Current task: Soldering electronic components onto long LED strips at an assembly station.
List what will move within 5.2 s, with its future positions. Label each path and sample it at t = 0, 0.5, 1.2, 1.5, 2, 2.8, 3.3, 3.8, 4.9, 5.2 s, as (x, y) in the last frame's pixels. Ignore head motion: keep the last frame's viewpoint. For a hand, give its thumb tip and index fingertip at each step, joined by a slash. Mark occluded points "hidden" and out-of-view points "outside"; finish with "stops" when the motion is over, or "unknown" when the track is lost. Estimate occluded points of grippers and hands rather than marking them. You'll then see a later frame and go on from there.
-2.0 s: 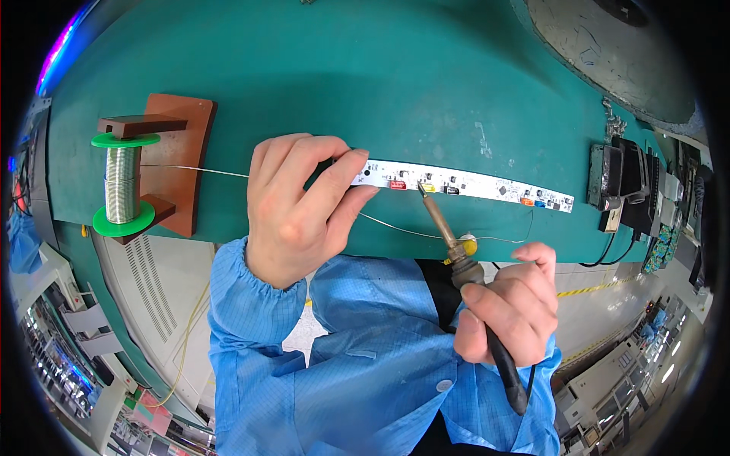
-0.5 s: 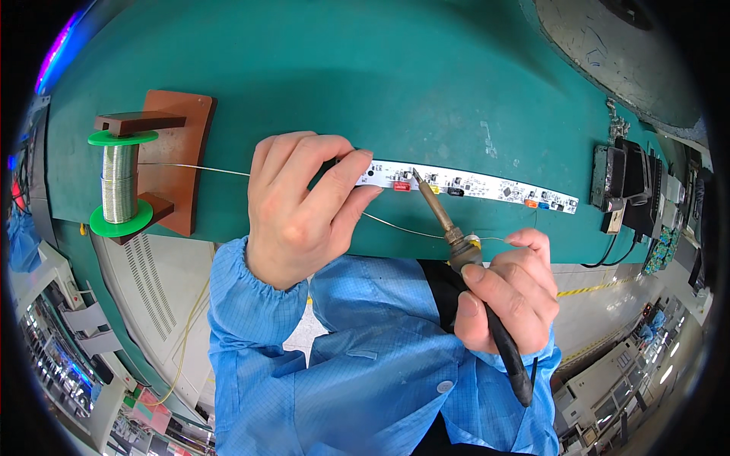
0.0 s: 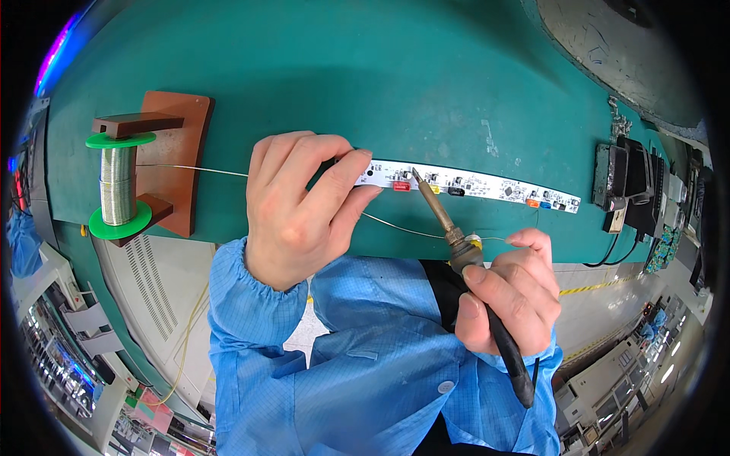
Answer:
soldering iron: (468, 262) (468, 263) (478, 262) (479, 254) (478, 255) (537, 278) (459, 262) (476, 267) (526, 199) (607, 234)
white LED strip with colored components: (459, 184) (459, 184) (459, 185) (462, 181) (465, 184) (468, 187) (470, 183) (469, 183) (467, 199) (476, 196)
right hand: (468, 279)/(465, 271) (468, 279)/(465, 272) (475, 286)/(478, 276) (474, 278)/(477, 268) (478, 280)/(482, 269) (531, 311)/(549, 289) (459, 283)/(457, 276) (472, 294)/(477, 282) (501, 240)/(523, 207) (584, 270)/(606, 242)

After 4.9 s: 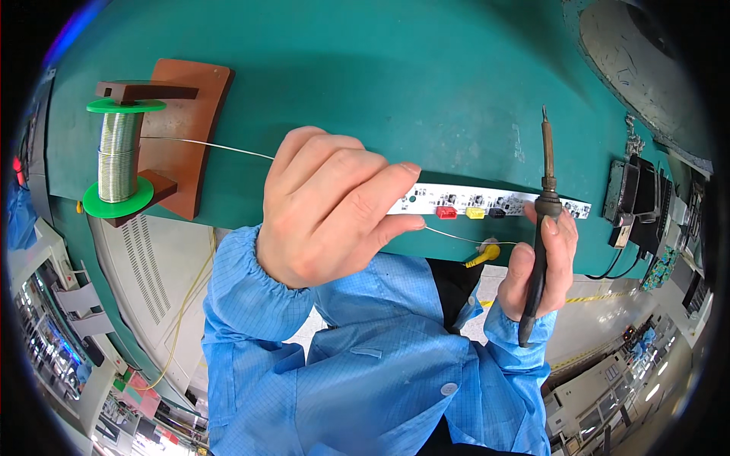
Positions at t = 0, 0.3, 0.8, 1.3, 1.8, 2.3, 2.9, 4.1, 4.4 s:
soldering iron: (547, 207) (616, 250) (606, 227) (595, 229) (602, 238) (610, 226) (600, 243) stops
white LED strip with colored components: (500, 203) (508, 200) (492, 196) (520, 210) (518, 209) (517, 207) (438, 266) hidden hidden
left hand: (408, 219)/(408, 176) (405, 207)/(406, 164) (358, 169)/(382, 152) (332, 157)/(357, 139) (342, 166)/(351, 132) (352, 190)/(369, 152) (179, 296)/(188, 272) outside outside
right hand: (519, 246)/(545, 215) (591, 283)/(614, 257) (576, 245)/(605, 231) (562, 237)/(600, 234) (569, 247)/(605, 245) (578, 238)/(609, 232) (566, 266)/(605, 255) (582, 273)/(606, 259) (583, 271)/(606, 257)

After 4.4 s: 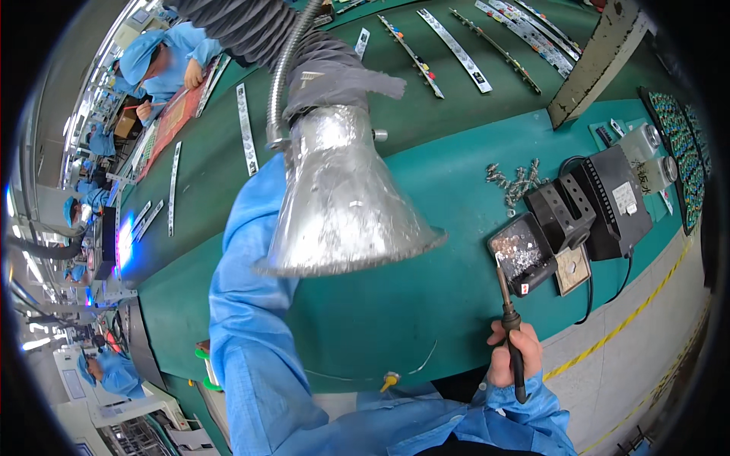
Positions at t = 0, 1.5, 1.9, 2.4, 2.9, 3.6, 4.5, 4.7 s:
soldering iron: (511, 321) (496, 296) (483, 353) (512, 335) (513, 324) (518, 314) (547, 295) (528, 295)
white LED strip with green sticker: (360, 46) (394, 331) stops
solder wire: (336, 378) (322, 370) (347, 385) (366, 368) (367, 368) (367, 367) (343, 357) (342, 365)
left hand: (330, 119)/(319, 124) (393, 377)/(398, 368) (451, 393)/(451, 389) (444, 354)/(435, 362) (442, 351)/(435, 359) (445, 352)/(440, 357) (457, 354)/(448, 356) (447, 370)/(437, 362)
right hand: (498, 354)/(515, 331) (481, 323)/(488, 306) (467, 390)/(490, 363) (532, 355)/(524, 331) (530, 327)/(520, 315) (538, 312)/(526, 303) (540, 324)/(553, 296) (517, 317)/(530, 292)

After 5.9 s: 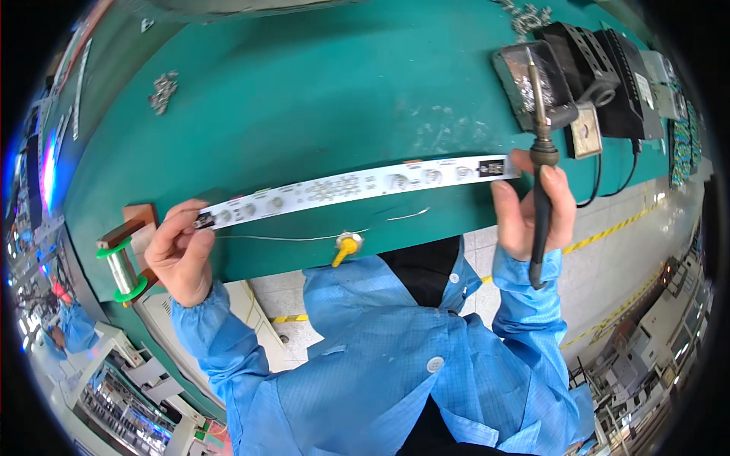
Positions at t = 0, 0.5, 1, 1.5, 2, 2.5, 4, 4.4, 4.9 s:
soldering iron: (544, 154) (549, 130) (540, 152) (537, 153) (538, 153) (572, 165) (550, 141) (551, 144) (554, 135)
white LED strip with green sticker: (348, 186) (359, 180) (78, 152) hidden hidden hidden hidden hidden hidden
left hand: (209, 235)/(191, 211) (215, 253)/(199, 230) (35, 247)/(46, 237) unknown
right hand: (501, 186)/(544, 161) (523, 170)/(555, 140) (525, 204)/(547, 153) (521, 213)/(544, 158) (521, 208)/(541, 155) (555, 212)/(572, 171) (542, 151)/(550, 124) (545, 153)/(553, 126) (548, 148)/(554, 121)

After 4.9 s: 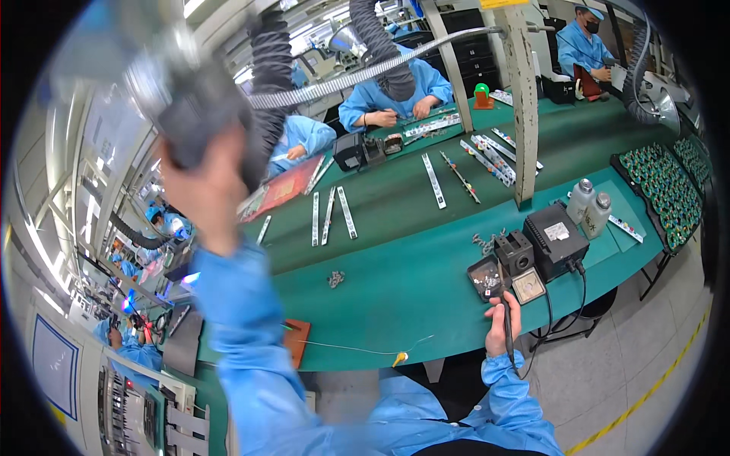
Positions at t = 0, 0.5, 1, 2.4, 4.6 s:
silver fume extractor hood with hose: (120, 57) outside (165, 23) (207, 159) hidden
left hand: (228, 125)/(187, 117) outside (203, 33)/(151, 35) (328, 235)/(282, 209) (378, 255)/(368, 214)

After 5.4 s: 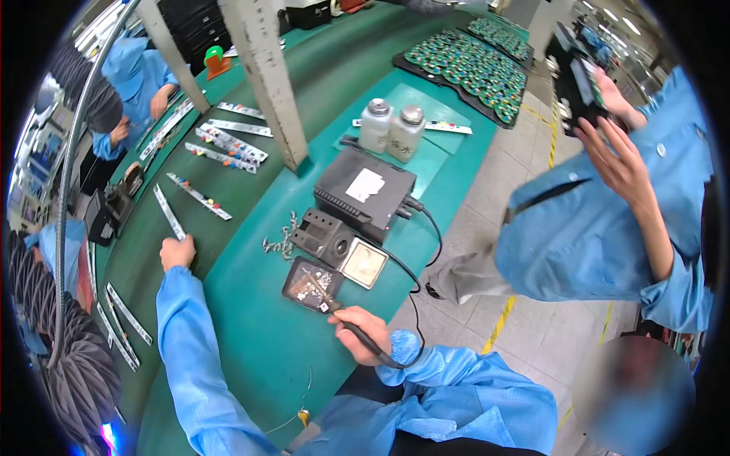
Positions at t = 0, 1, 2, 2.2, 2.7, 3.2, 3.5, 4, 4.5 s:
soldering iron: (340, 317) (348, 295) (346, 290) (355, 286) (339, 313) (342, 308) (344, 305) (345, 301) (350, 291)
white LED strip with springs: (169, 212) (282, 362) (276, 373) stops
left hand: (194, 232)/(183, 243) (249, 408)/(240, 403) (109, 330)/(90, 321) (115, 363)/(95, 354) (77, 416)/(62, 375) (62, 389)/(49, 368) (95, 416)/(57, 372) unknown
right hand: (344, 331)/(341, 312) (357, 318)/(352, 294) (350, 301)/(344, 280) (356, 295)/(350, 273) (338, 320)/(333, 305) (341, 317)/(335, 303) (345, 314)/(337, 297) (345, 308)/(339, 290) (347, 298)/(339, 278)

